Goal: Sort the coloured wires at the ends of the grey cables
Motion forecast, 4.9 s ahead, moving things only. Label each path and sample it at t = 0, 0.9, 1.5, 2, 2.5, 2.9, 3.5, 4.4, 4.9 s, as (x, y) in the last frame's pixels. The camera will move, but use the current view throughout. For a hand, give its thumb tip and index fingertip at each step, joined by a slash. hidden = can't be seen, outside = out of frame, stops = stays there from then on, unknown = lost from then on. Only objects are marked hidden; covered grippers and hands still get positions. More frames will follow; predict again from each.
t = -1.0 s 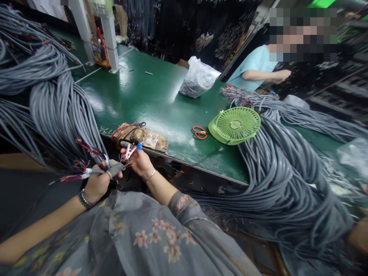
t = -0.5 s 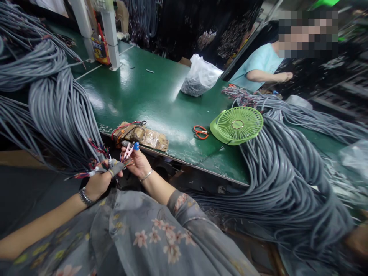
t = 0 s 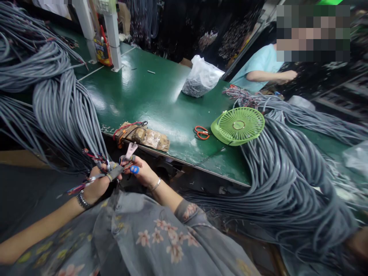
bunch of grey cables with coloured wire ends: (102, 172) (103, 173) (103, 165) (108, 167) (107, 162) (105, 163) (103, 166) (108, 182) (102, 170)
left hand: (121, 169)/(120, 178) (121, 172)/(119, 179) (126, 161)/(123, 170) unknown
right hand: (129, 165)/(124, 160) (120, 164)/(124, 167) (134, 138)/(126, 148) (132, 139)/(128, 147) (132, 139)/(127, 147) (132, 139)/(126, 148) (138, 139)/(127, 149) (119, 168)/(124, 168) (119, 166)/(125, 167)

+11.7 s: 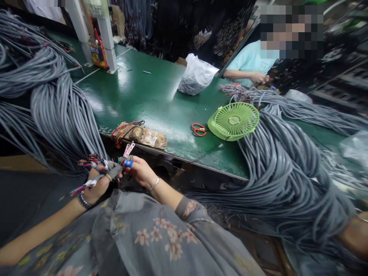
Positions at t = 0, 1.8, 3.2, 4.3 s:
bunch of grey cables with coloured wire ends: (102, 170) (104, 166) (107, 178) (106, 167)
right hand: (120, 163)/(123, 163) (129, 140)/(125, 150) (117, 165)/(123, 165) (131, 137)/(125, 148)

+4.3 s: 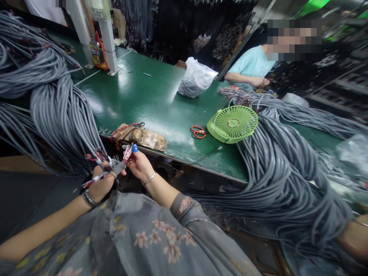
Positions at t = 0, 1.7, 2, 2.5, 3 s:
bunch of grey cables with coloured wire ends: (105, 169) (101, 171) (100, 174) stops
left hand: (122, 166)/(121, 173) (118, 168)/(119, 176) (119, 170)/(119, 177) (117, 172)/(118, 180) (117, 171)/(117, 176)
right hand: (131, 139)/(125, 150) (131, 158)/(124, 162) (119, 171)/(123, 169) (118, 168)/(120, 169) (124, 162)/(126, 169)

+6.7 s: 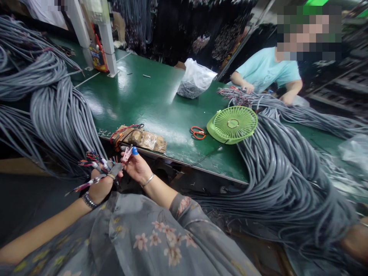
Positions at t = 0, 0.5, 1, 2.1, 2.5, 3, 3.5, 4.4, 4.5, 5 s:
bunch of grey cables with coloured wire ends: (103, 169) (102, 172) (103, 168) (96, 173) (100, 164) (98, 167) (95, 171) (93, 173) (93, 173) (61, 178)
right hand: (131, 143)/(125, 152) (130, 146)/(123, 155) (127, 144)/(126, 152) (134, 143)/(124, 155) (127, 143)/(124, 152) (131, 141)/(125, 150) (135, 152)/(132, 160) (95, 174)/(102, 171) (96, 174)/(104, 175) (114, 188)/(117, 184)

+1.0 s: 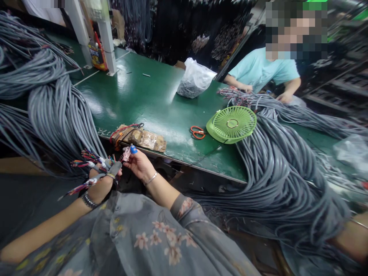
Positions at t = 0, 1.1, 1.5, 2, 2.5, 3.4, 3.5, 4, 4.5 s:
bunch of grey cables with coloured wire ends: (102, 167) (96, 172) (100, 163) (98, 166) (95, 171) (93, 172) (93, 173) (61, 177) (96, 174)
right hand: (127, 143)/(126, 151) (134, 142)/(124, 155) (127, 142)/(124, 151) (130, 141)/(125, 150) (135, 151)/(132, 159) (95, 173)/(101, 170) (96, 174)/(103, 174) (114, 188)/(117, 184) (114, 180)/(118, 175)

